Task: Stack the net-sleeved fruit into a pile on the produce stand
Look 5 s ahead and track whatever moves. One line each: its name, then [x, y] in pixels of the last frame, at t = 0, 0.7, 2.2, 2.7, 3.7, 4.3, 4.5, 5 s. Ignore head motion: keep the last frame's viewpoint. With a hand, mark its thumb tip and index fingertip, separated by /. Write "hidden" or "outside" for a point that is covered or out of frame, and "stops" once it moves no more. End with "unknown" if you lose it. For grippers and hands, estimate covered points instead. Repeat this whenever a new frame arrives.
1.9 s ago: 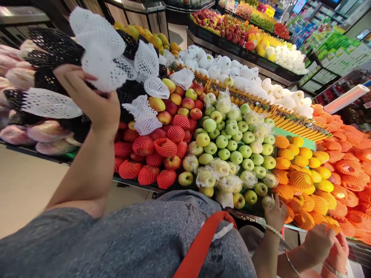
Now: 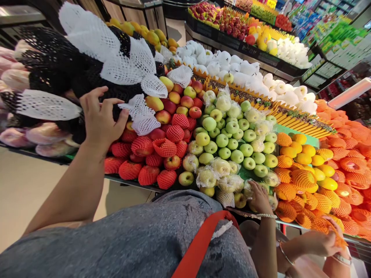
white foam net sleeve: [225, 198] [225, 198] [228, 202] [227, 195] [195, 179] [167, 150] [168, 148] [162, 153]
yellow-green apple: [225, 199] [225, 199] [230, 200] [230, 206] [226, 196] [221, 194] stops
plastic-wrapped green apple: [250, 188] [244, 177] [251, 190] stops
left hand: [129, 111]/[123, 101] [136, 119]/[133, 112] [224, 207]/[225, 198] [230, 217]/[226, 194] [186, 179]/[186, 180] [155, 149]/[156, 150] [156, 148]/[157, 147] [147, 153]/[149, 151]
right hand: [254, 199]/[249, 182] [239, 179]/[248, 170] [220, 209]/[235, 196] [237, 203]/[234, 199] [220, 200]/[231, 190] [218, 197]/[225, 190] [219, 198]/[223, 188] [224, 180]/[228, 165]

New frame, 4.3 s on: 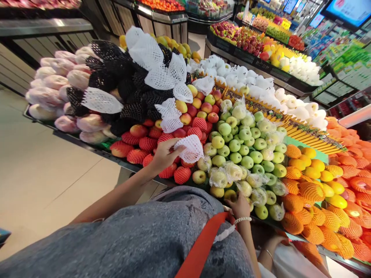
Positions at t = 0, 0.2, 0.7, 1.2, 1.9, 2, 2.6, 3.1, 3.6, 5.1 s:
white foam net sleeve: [190, 148] [191, 147] [185, 150] [173, 147] [176, 144] [179, 145] [198, 175] [194, 176] [204, 178] [207, 173]
yellow-green apple: [230, 196] [231, 196] [213, 189] stops
plastic-wrapped green apple: [219, 178] [219, 178] [219, 178] [219, 178] [219, 178] [217, 178] [212, 182] [209, 181] [216, 189] [233, 188]
left hand: [185, 146]/[183, 146] [187, 145]/[185, 144] [179, 148]/[178, 147] [167, 146]/[167, 145] [170, 143]/[171, 140] [172, 143]/[173, 141] [202, 185]/[204, 171] [202, 181]/[201, 173] [197, 185]/[205, 175] [203, 178]/[211, 170]
right hand: [227, 199]/[234, 194] [228, 200]/[232, 191] [234, 182]/[240, 169] [231, 191]/[238, 176] [221, 192]/[230, 173] [215, 188]/[219, 171] [205, 189]/[213, 172] [203, 185]/[215, 173] [212, 195]/[228, 189] [210, 189]/[222, 189]

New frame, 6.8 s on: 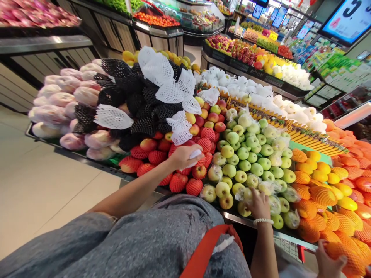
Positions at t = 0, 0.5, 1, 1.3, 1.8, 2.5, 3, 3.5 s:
white foam net sleeve: [195, 154] [122, 3] [159, 63] [154, 60] stops
left hand: [201, 155]/[199, 151] [136, 16]/outside [169, 45]/[157, 48] [168, 42]/[166, 36] [228, 160]/[231, 148] [226, 171]/[229, 157] [229, 170]/[230, 157] [243, 174]/[246, 162]
right hand: [247, 204]/[249, 188] [244, 206]/[253, 186] [245, 201]/[256, 188] [265, 191]/[273, 186] [240, 177]/[242, 175] [237, 181]/[244, 170] unknown

